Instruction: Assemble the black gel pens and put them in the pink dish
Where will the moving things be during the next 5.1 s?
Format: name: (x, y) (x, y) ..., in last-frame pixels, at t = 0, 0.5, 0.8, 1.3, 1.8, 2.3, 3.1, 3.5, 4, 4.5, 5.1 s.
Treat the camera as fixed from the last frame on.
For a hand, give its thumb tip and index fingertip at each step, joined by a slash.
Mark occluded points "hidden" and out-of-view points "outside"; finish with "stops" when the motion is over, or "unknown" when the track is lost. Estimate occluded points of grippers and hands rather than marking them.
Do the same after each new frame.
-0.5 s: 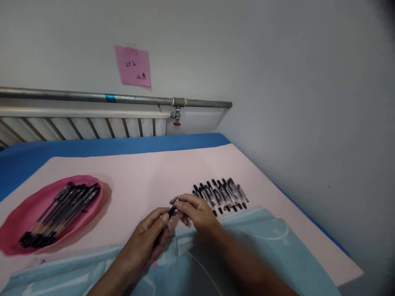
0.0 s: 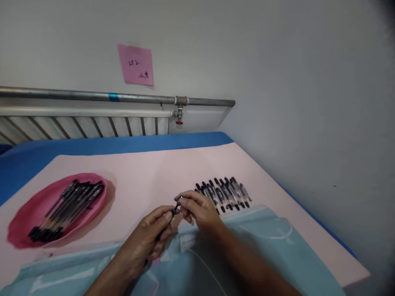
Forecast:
small metal pen tip: hidden hidden hidden (185, 194) (173, 207) (172, 210) (181, 201) stops
left hand: (173, 211)/(176, 211) (170, 209)/(173, 220) (171, 212)/(171, 219) (170, 212)/(170, 221) (170, 213)/(172, 220) (172, 214)/(170, 222) (172, 219)/(177, 208) (172, 215)/(171, 223) stops
right hand: (181, 199)/(176, 200) (176, 206)/(169, 206) (175, 209)/(170, 209) (188, 192)/(186, 191) (175, 205)/(170, 206) (172, 212)/(173, 213) (180, 202)/(177, 202) (180, 202)/(178, 203) (180, 201)/(179, 203) (179, 201)/(175, 200) (179, 202)/(176, 198)

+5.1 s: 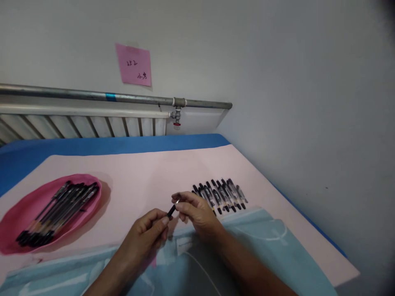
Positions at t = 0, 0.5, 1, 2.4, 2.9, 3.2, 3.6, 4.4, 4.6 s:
black gel pen: (162, 226) (162, 225) (161, 225) (158, 220) (159, 222) (159, 223) (160, 222) (143, 205) (79, 193)
black gel pen: hidden hidden hidden (189, 199) (192, 202) (193, 206) (180, 207) stops
clear and black pen cap: hidden hidden hidden (184, 203) (184, 203) (184, 203) (186, 194) (157, 190) (93, 176)
left hand: (171, 216)/(167, 227) (170, 216)/(168, 226) (168, 216)/(168, 225) (166, 216)/(170, 213) (167, 217)/(172, 217) (168, 218)/(173, 219) (167, 218)/(173, 220) (145, 202)/(149, 198) (90, 190)/(93, 185)
right hand: (177, 203)/(174, 200) (177, 203)/(175, 201) (176, 205)/(173, 203) (192, 195)/(189, 184) (194, 195)/(192, 180) (190, 196)/(188, 189) (187, 192)/(184, 184) (178, 204)/(174, 190) (177, 205)/(172, 198)

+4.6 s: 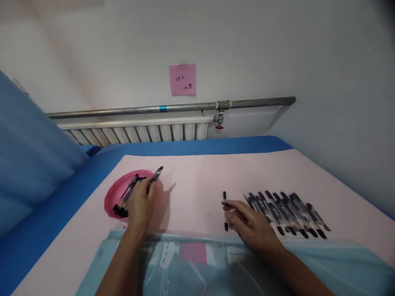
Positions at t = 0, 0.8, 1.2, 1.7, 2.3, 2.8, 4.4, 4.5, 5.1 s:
black gel pen: (225, 211) (221, 211) (208, 221) (209, 227) (215, 233) (215, 235) (208, 228) (208, 229) (210, 234)
black ink refill: hidden (260, 211) (260, 211) (258, 214) (263, 199) (250, 206) (213, 225) (213, 226) hidden
small metal pen tip: hidden hidden hidden hidden hidden hidden (254, 217) (250, 211) (234, 223)
left hand: (156, 183)/(156, 180) (210, 211)/(208, 208) (212, 207)/(211, 212) (218, 211)/(217, 216) (226, 221)/(229, 224) (228, 226)/(233, 236) (221, 221)/(222, 230) (222, 222)/(224, 231) (223, 228)/(226, 238)
right hand: (229, 212)/(223, 204) (226, 224)/(220, 214) (230, 219)/(225, 213) (265, 222)/(256, 216) (255, 201)/(257, 202) (245, 206)/(246, 206) (258, 219)/(254, 220) (251, 216)/(246, 216) (237, 225)/(230, 221)

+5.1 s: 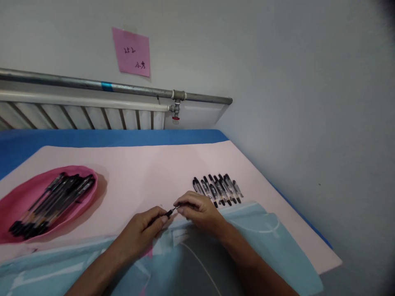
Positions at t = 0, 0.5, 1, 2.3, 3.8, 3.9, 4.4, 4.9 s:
black gel pen: (155, 224) (155, 229) (153, 229) (156, 229) (155, 219) (153, 220) (64, 185) (43, 202)
small metal pen tip: (178, 207) (174, 216) (173, 216) hidden hidden hidden hidden hidden
clear and black pen cap: (196, 184) (196, 184) (196, 184) (196, 184) (171, 206) (168, 208) (78, 168) hidden
left hand: (167, 215)/(170, 224) (170, 221)/(169, 233) (169, 222)/(169, 233) (170, 224)/(170, 235) (166, 215)/(169, 221) (167, 216)/(170, 220) (77, 181)/(79, 173) (73, 184)/(73, 189)
right hand: (180, 209)/(174, 206) (176, 217)/(172, 216) (176, 220)/(172, 216) (174, 219)/(179, 226) (177, 204)/(172, 206) (175, 206)/(170, 208) (179, 200)/(174, 195) (204, 194)/(201, 193)

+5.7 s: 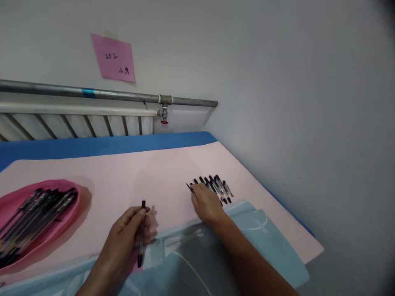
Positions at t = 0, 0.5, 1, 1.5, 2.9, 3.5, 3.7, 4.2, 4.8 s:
black ink refill: (194, 195) (190, 195) (181, 196) (181, 201) (150, 231) (150, 230) (149, 230) (150, 234) hidden
small metal pen tip: hidden hidden hidden hidden hidden (195, 200) (193, 203) (172, 210) (166, 225)
left hand: (150, 209)/(152, 211) (156, 215)/(160, 213) (161, 219)/(167, 219) (157, 215)/(164, 217) (162, 222)/(163, 232) (161, 222)/(162, 234) (161, 221)/(158, 238) (163, 225)/(164, 237) (163, 230)/(166, 240)
right hand: (193, 194)/(189, 191) (188, 191)/(188, 194) (185, 190)/(186, 191) (184, 197)/(184, 198) (196, 188)/(193, 187) (198, 203)/(194, 201) (196, 206)/(191, 205) (172, 215)/(170, 208) (169, 225)/(164, 224)

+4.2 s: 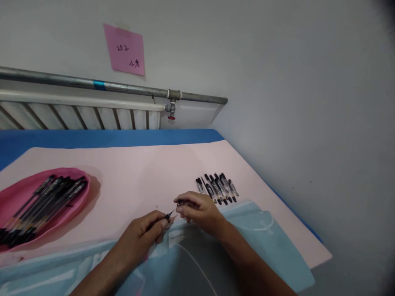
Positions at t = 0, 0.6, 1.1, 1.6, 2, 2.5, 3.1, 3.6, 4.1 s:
clear pen barrel with black ends: (207, 190) (207, 190) (207, 190) (207, 190) (207, 190) (207, 190) (202, 196) (190, 195) (190, 196)
small metal pen tip: (179, 205) (172, 218) (172, 220) (173, 222) (173, 221) (174, 221) (174, 221) (171, 215) (169, 212)
clear and black pen cap: (199, 184) (199, 184) (199, 184) (199, 184) (199, 184) (199, 184) (189, 192) (180, 198) (180, 202)
left hand: (170, 218)/(170, 229) (170, 223)/(172, 233) (169, 226)/(170, 236) (170, 227)/(170, 237) (171, 228)/(170, 238) (171, 229)/(171, 238) (172, 227)/(174, 234) (168, 220)/(169, 230) (165, 218)/(168, 226)
right hand: (179, 209)/(177, 202) (175, 218)/(170, 217) (172, 222)/(170, 218) (173, 226)/(172, 222) (174, 225)/(174, 227) (174, 227)/(173, 226) (201, 192)/(196, 188) (184, 202)/(182, 200) (184, 206)/(181, 202)

